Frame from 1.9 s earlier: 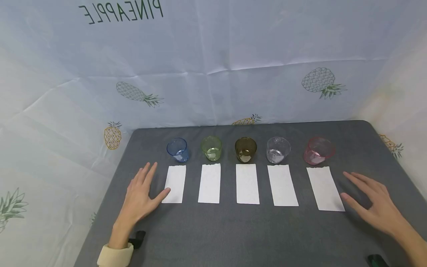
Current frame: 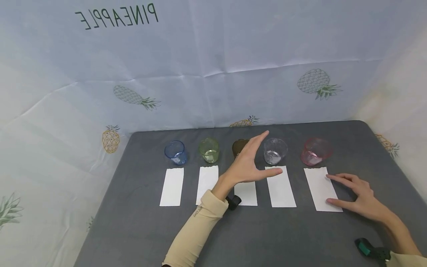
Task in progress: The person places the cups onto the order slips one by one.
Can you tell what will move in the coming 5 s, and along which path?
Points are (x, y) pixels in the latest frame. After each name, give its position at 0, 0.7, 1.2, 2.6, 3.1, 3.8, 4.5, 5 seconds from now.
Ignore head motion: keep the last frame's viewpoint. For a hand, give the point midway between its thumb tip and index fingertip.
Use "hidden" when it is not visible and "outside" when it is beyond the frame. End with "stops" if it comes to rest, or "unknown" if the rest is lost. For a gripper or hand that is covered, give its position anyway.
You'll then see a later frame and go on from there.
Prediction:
pink translucent cup: (316, 152) (316, 152) (316, 152) (321, 151) (324, 156) (330, 164) (330, 173) (331, 178)
left hand: (277, 151) (310, 143) (325, 146) (324, 149) (329, 154) (334, 164) (334, 175) (336, 179)

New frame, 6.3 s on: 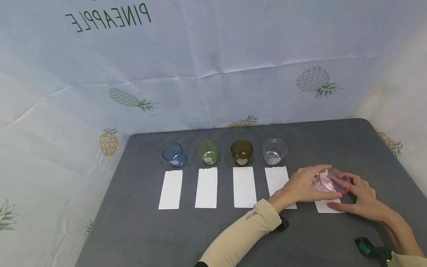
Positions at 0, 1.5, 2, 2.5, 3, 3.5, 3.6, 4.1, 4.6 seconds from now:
left hand: (340, 183) (339, 182) (341, 181) (325, 176) (304, 157) (290, 145) (288, 144) (284, 146) (283, 146)
right hand: (333, 191) (335, 195) (341, 191) (359, 183) (343, 181) (316, 181) (311, 181) (287, 187) (281, 191)

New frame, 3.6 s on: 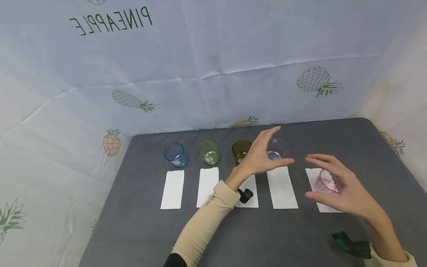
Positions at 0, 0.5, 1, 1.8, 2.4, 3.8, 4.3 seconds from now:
clear colorless cup: (276, 151) (276, 151) (276, 151) (276, 151) (277, 150) (281, 153) (283, 161)
left hand: (289, 144) (284, 145) (283, 146) (283, 148) (282, 149) (288, 151) (290, 160)
right hand: (311, 180) (287, 186) (282, 190) (285, 193) stops

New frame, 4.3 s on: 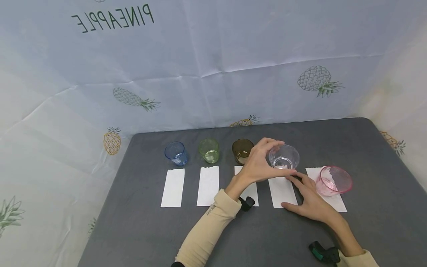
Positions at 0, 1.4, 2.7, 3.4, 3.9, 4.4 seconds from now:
clear colorless cup: (284, 159) (286, 176) (284, 180) stops
left hand: (291, 159) (295, 177) (291, 180) stops

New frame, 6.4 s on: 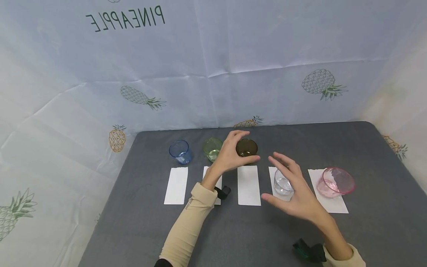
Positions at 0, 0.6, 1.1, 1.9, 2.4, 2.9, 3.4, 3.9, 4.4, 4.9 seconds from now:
amber brown translucent cup: (247, 150) (247, 150) (247, 150) (246, 150) (247, 150) (247, 149) (251, 152) (252, 157) (250, 164) (248, 168)
left hand: (255, 146) (253, 146) (252, 148) (250, 149) (250, 148) (250, 147) (254, 150) (255, 157) (253, 165) (251, 169)
right hand: (268, 179) (249, 186) (248, 190) (252, 190) stops

